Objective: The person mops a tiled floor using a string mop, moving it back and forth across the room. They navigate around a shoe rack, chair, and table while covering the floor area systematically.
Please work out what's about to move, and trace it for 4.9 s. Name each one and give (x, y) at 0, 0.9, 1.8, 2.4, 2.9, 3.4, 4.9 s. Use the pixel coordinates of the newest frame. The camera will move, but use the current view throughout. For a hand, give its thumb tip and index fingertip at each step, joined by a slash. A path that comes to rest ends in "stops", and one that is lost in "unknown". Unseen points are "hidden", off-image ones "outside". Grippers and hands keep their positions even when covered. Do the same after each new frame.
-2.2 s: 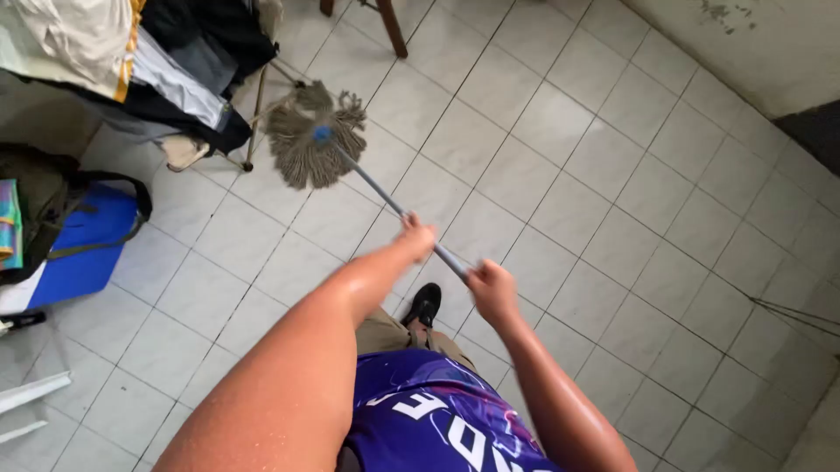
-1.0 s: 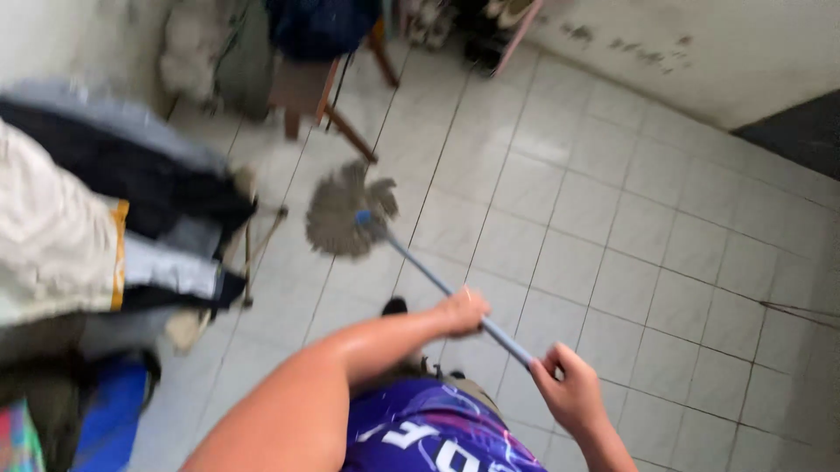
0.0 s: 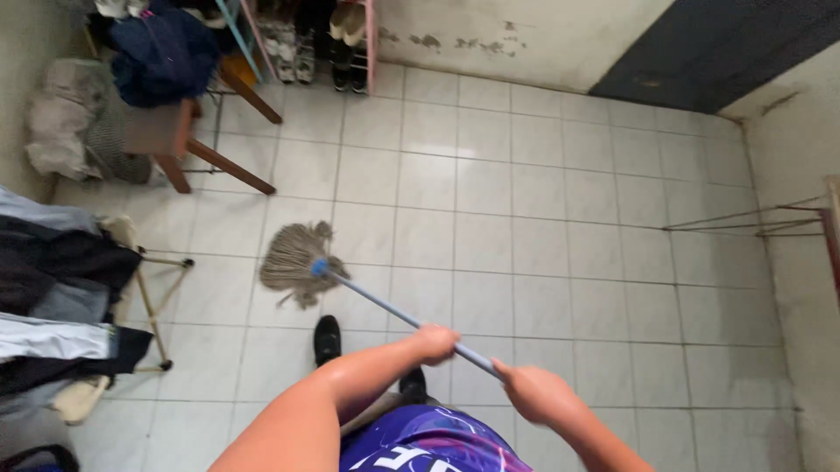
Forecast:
string mop with blue-grey handle: (322, 267) (363, 329) (359, 318) (324, 276) (357, 308) (346, 300) (348, 272)
left hand: (453, 347)/(448, 359) (494, 421)/(493, 412) (493, 442)/(490, 432) (439, 378)/(440, 368) (485, 420)/(482, 412) (490, 413)/(487, 384) (475, 361)/(475, 349)
right hand: (509, 383)/(499, 372) outside/(563, 460) outside (495, 451)/(482, 425) outside outside/(542, 455) (505, 405)/(495, 380)

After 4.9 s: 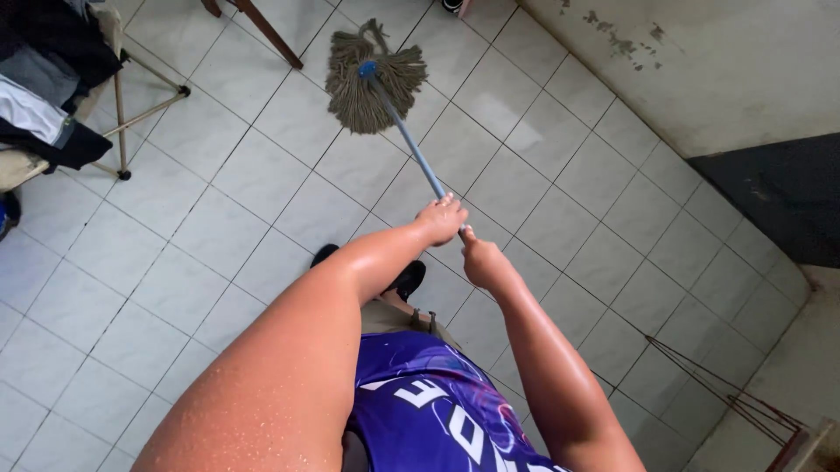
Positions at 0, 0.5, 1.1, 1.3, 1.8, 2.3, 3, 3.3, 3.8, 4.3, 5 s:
string mop with blue-grey handle: (369, 71) (388, 185) (258, 139) (272, 103) (304, 69) (312, 104) (395, 156) (420, 159) (413, 184) (320, 175) (288, 177)
left hand: (452, 224)/(457, 216) (488, 302)/(491, 296) (380, 208)/(373, 205) (393, 179)/(390, 172) (412, 139)/(413, 143) (424, 174)/(424, 175) (470, 213)/(462, 209) (493, 231)/(491, 234) (490, 247)/(482, 241) (429, 241)/(426, 237) (405, 227)/(403, 224)
right hand: (467, 252)/(467, 232) (541, 361)/(538, 336) (411, 214)/(408, 214) (431, 161)/(432, 158) (482, 120)/(473, 122) (502, 167)/(489, 168) (550, 218)/(533, 208) (585, 260)/(564, 272) (580, 255)/(563, 279) (509, 252)/(491, 264) (475, 217)/(472, 231)

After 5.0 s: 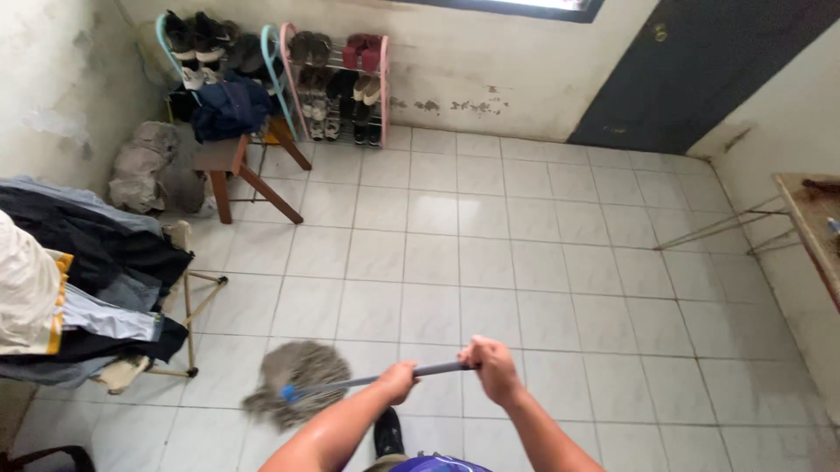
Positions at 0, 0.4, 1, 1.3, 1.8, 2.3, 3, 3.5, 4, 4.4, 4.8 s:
string mop with blue-grey handle: (291, 393) (386, 357) (383, 417) (397, 403) (348, 439) outside (262, 441) (358, 433) (478, 417) (393, 424) (491, 405)
left hand: (416, 379)/(413, 377) (502, 374)/(507, 393) (484, 414)/(485, 424) (497, 410)/(499, 419) (458, 400)/(449, 393) (307, 434)/(302, 434) (383, 420)/(378, 419) (474, 438)/(471, 439) (539, 452)/(536, 449) (490, 428)/(493, 434) (562, 448)/(554, 445)
right hand: (475, 344)/(480, 360) (594, 387)/(590, 407) (576, 418)/(586, 444) (596, 434)/(598, 461) (511, 384)/(519, 420) (305, 394)/(316, 420) (412, 407)/(411, 427) (554, 438)/(558, 465) outside (583, 437)/(584, 458) outside

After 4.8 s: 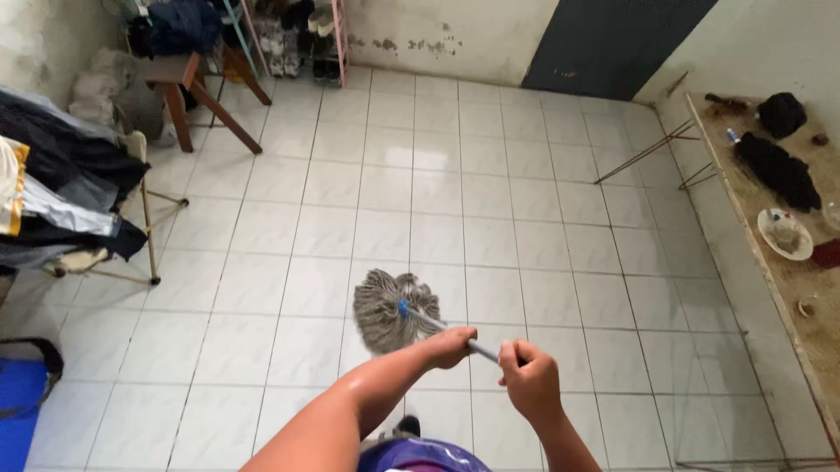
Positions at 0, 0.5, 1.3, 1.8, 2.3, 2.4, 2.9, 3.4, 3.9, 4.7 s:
string mop with blue-grey handle: (404, 308) (278, 319) (282, 263) (197, 302) (303, 280) (292, 287) (346, 279) (338, 282) (363, 259) (242, 261)
left hand: (476, 351)/(469, 348) (386, 344)/(382, 342) (382, 310)/(381, 308) (331, 325)/(337, 335) (389, 315)/(388, 317) (385, 321)/(383, 322) (439, 328)/(433, 328) (430, 330)/(424, 328) (442, 312)/(440, 314) (360, 304)/(359, 303)
right hand: (507, 348)/(506, 373) (415, 328)/(417, 341) (388, 288)/(382, 312) (359, 308)/(351, 326) (385, 300)/(387, 325) (389, 303)/(394, 325) (469, 318)/(463, 342) (458, 315)/(463, 334) (477, 309)/(476, 331) (393, 270)/(393, 286)

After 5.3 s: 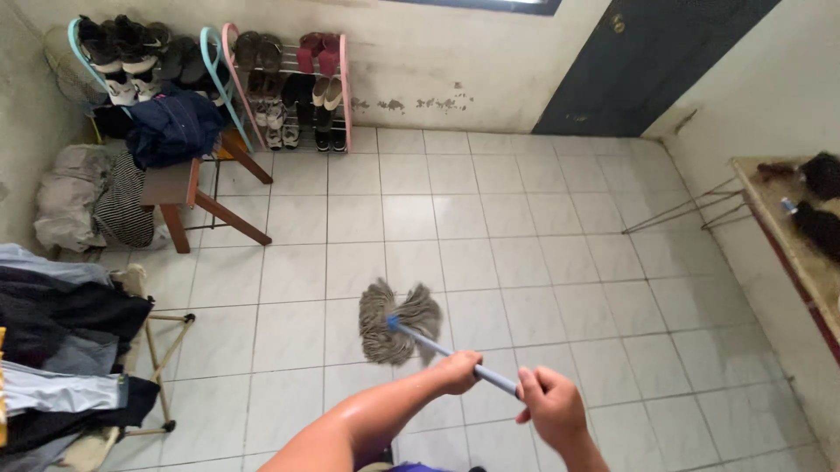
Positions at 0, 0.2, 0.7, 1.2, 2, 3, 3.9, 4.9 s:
string mop with blue-grey handle: (394, 323) (326, 355) (373, 348) (323, 391) (416, 363) (344, 337) (436, 253) (384, 260)
left hand: (477, 375)/(473, 374) (435, 380)/(435, 383) (474, 388)/(469, 386) (440, 411)/(439, 407) (559, 403)/(555, 399) (473, 403)/(474, 404) (455, 319)/(468, 305) (253, 352)/(256, 353)
right hand: (524, 373)/(524, 400) (490, 365)/(490, 384) (525, 388)/(527, 416) (514, 397)/(518, 412) (602, 398)/(611, 414) (518, 423)/(522, 427) (457, 321)/(459, 324) (309, 352)/(294, 315)

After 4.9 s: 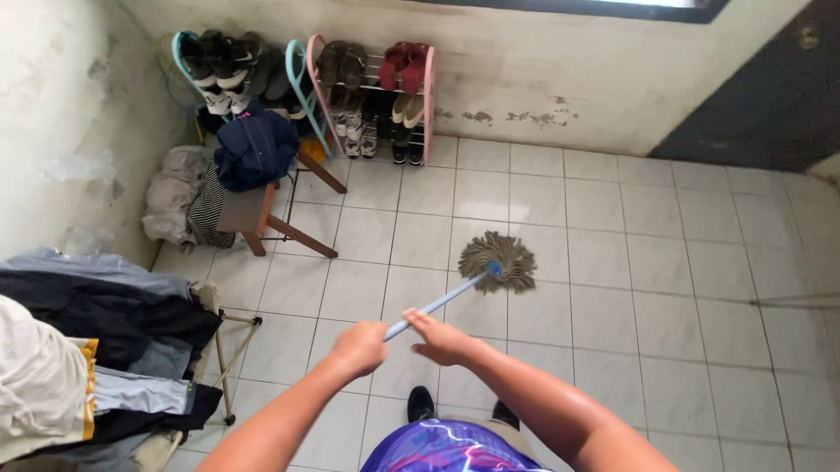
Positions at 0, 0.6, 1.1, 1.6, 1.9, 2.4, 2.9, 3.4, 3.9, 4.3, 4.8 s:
string mop with blue-grey handle: (493, 269) (504, 257) (569, 224) (533, 254) (566, 225) (523, 218) (531, 232) (485, 268) (534, 261) (527, 323) (670, 357)
left hand: (375, 346)/(376, 347) (366, 377)/(377, 375) (467, 288)/(464, 298) (386, 355)/(390, 349) (448, 296)/(444, 307) (354, 289)/(365, 277) (382, 289)/(401, 284) (310, 320)/(331, 314) (386, 361)/(405, 341) (339, 367)/(354, 367) (519, 409)/(537, 404)
right hand: (418, 350)/(406, 313) (421, 368)/(407, 340) (484, 300)/(482, 273) (434, 353)/(422, 318) (475, 311)/(469, 282) (437, 293)/(432, 285) (416, 280)/(416, 277) (356, 313)/(366, 310) (418, 342)/(430, 332) (378, 357)/(389, 356) (532, 395)/(532, 381)

